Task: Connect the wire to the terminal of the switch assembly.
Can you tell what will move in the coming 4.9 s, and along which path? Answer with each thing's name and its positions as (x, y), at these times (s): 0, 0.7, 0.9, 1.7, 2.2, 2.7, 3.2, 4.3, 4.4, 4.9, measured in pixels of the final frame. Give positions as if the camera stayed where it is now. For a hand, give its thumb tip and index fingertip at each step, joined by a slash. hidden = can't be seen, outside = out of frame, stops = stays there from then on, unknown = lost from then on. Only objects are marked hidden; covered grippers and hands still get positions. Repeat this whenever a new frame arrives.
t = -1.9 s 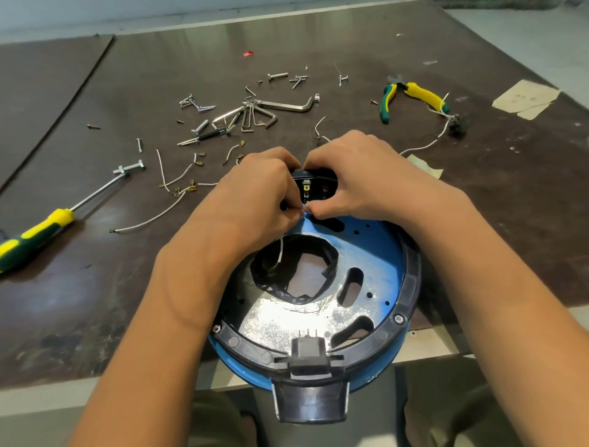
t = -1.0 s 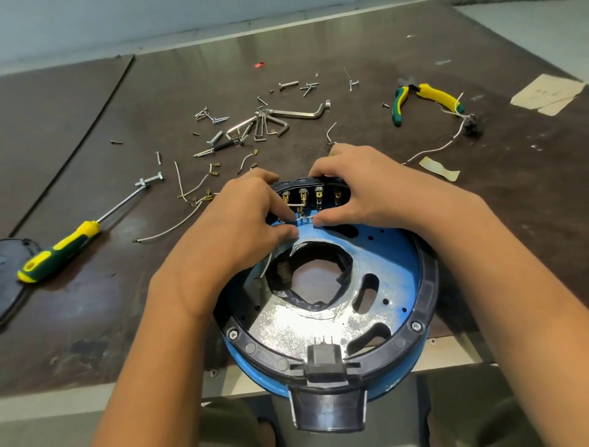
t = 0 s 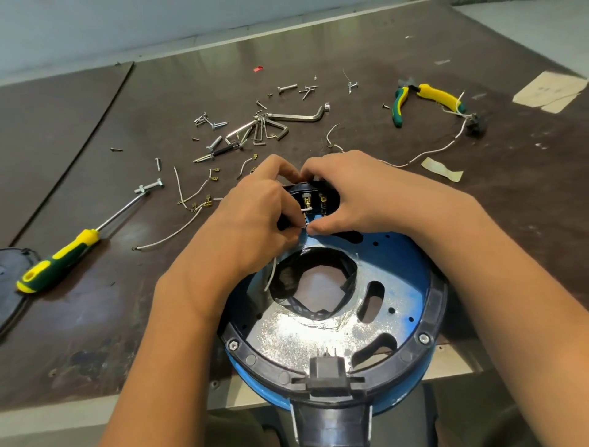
white wire with brass connectors: (274, 265) (307, 227) (309, 224) (312, 223) (309, 225) (309, 224) (308, 227) hidden hidden hidden
right hand: (304, 228)/(300, 186) (313, 226)/(301, 196) (314, 227)/(300, 198) (321, 224)/(295, 197) (307, 228)/(296, 191) (305, 226)/(299, 190) (304, 231)/(305, 193) (301, 225)/(299, 190) stops

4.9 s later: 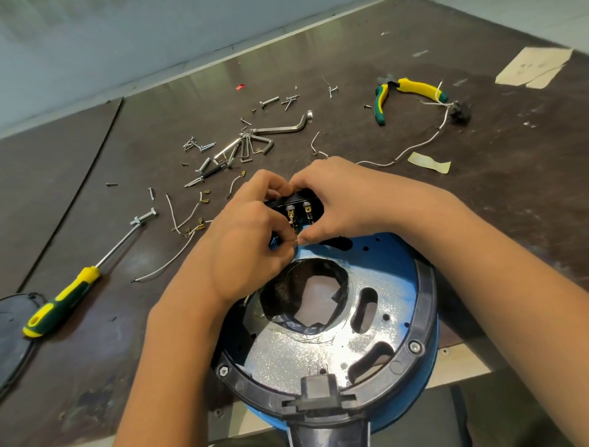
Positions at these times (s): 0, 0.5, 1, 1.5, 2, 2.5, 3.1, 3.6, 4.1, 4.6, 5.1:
left hand: (292, 250)/(292, 253) (291, 248)/(293, 251) (289, 247)/(292, 252) (288, 249)/(290, 250) (281, 239)/(275, 248) (276, 235)/(276, 236) (269, 242)/(278, 243) (270, 246)/(281, 238) (268, 243)/(282, 237) (277, 243)/(280, 241) (281, 238)/(281, 237)
right hand: (290, 240)/(284, 202) (289, 238)/(281, 201) (289, 237)/(280, 199) (291, 236)/(284, 202) (295, 234)/(290, 204) (286, 239)/(288, 203) (285, 239)/(286, 198) (280, 240)/(288, 203) (281, 239)/(289, 202) (277, 239)/(257, 189) (277, 239)/(266, 204)

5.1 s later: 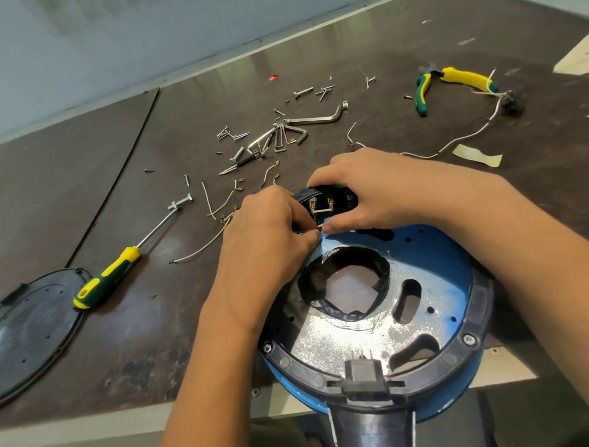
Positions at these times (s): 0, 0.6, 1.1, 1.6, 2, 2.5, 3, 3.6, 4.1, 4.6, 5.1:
left hand: (321, 226)/(321, 225) (315, 225)/(313, 224) (309, 230)/(322, 224) (314, 226)/(324, 217) (314, 221)/(313, 218) (307, 229)/(325, 224) (309, 227)/(329, 221) stops
right hand: (316, 227)/(305, 192) (320, 227)/(307, 194) (323, 226)/(305, 193) (314, 234)/(313, 193) (311, 232)/(315, 193) (312, 235)/(315, 199) (308, 236)/(317, 199) (310, 236)/(320, 197) (312, 236)/(325, 197) (310, 235)/(322, 196) (305, 230)/(312, 198)

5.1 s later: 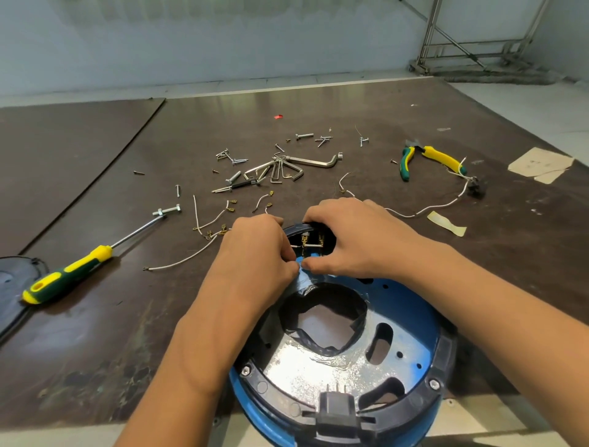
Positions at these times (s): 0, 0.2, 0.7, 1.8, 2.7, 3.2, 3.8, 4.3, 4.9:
round blue and black appliance housing with switch terminals: (340, 341) (340, 341) (339, 339) (342, 338) (340, 333) (341, 331) (343, 331) (350, 332) (353, 336)
white wire with brass connectors: hidden hidden hidden (312, 255) (313, 255) (310, 254) (311, 255) (299, 266) (299, 266)
long white wire with brass connectors: (187, 259) (187, 259) (187, 259) (187, 259) (187, 259) (187, 259) (187, 259) (187, 259) (208, 244)
left hand: (297, 255)/(300, 252) (298, 257)/(301, 257) (300, 258)/(300, 264) (297, 255)/(295, 268) (293, 249)/(284, 273) (292, 257)/(278, 281) (298, 261)/(283, 288) (202, 238)/(205, 234) (211, 249)/(206, 244)
right hand: (295, 260)/(305, 232) (295, 258)/(306, 234) (298, 256)/(305, 231) (317, 258)/(308, 223) (327, 262)/(321, 218) (341, 263)/(329, 219) (339, 263)/(327, 221) (338, 256)/(335, 210) (337, 246)/(337, 214)

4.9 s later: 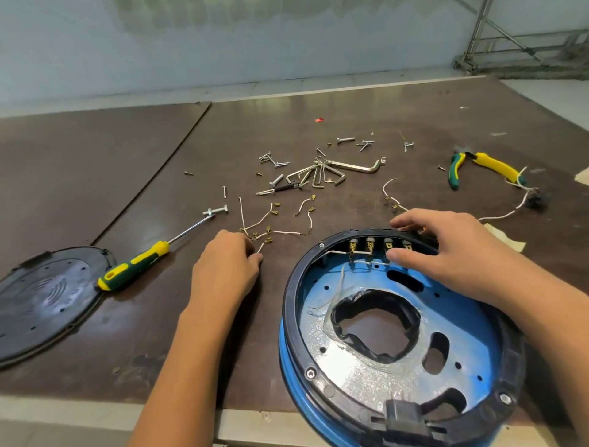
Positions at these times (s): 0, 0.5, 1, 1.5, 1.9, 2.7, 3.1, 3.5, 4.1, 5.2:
long white wire with brass connectors: (260, 247) (293, 217) (381, 221) (402, 221) (404, 225) (403, 219) (387, 228) (381, 230) (385, 299) (382, 315)
left hand: (258, 250)/(253, 245) (285, 221)/(286, 228) (354, 232)/(373, 221) (375, 234)/(390, 215) (384, 233)/(391, 226) (371, 229)/(386, 203) (350, 247)/(369, 243) (353, 242)/(363, 242) (381, 281)/(375, 289) (397, 267)/(402, 264)
right hand: (386, 255)/(385, 223) (384, 258)/(380, 219) (389, 227)/(383, 214) (395, 221)/(392, 212) (405, 215)/(403, 209) (442, 179)/(446, 169) (427, 200)/(437, 196) (421, 201)/(429, 197) (402, 247)/(400, 249) (408, 261)/(394, 217)

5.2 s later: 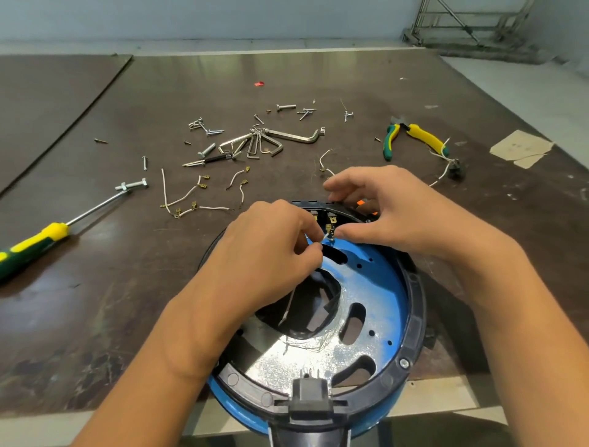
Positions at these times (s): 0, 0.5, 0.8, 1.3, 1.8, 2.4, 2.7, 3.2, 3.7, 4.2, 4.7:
long white wire with brass connectors: (293, 293) (285, 302) (289, 297) (275, 303) (274, 307) (270, 308) (273, 305) (277, 305) (287, 299) (302, 285) (307, 281)
left hand: (320, 241)/(326, 238) (328, 238)/(331, 234) (324, 236)/(331, 232) (314, 242)/(318, 238) (314, 245)/(314, 246) (320, 242)/(325, 241) (323, 238)/(327, 238) (318, 239)/(323, 239) (326, 238)/(328, 238) (334, 239)/(340, 233) (332, 234)/(339, 228)
right hand: (331, 234)/(320, 188) (337, 222)/(319, 199) (334, 216)/(318, 198) (337, 220)/(319, 200) (325, 223)/(323, 199) (343, 218)/(325, 203) (337, 227)/(322, 203) (332, 234)/(322, 203) (333, 229)/(323, 202) (338, 227)/(324, 204) (336, 225)/(325, 206)

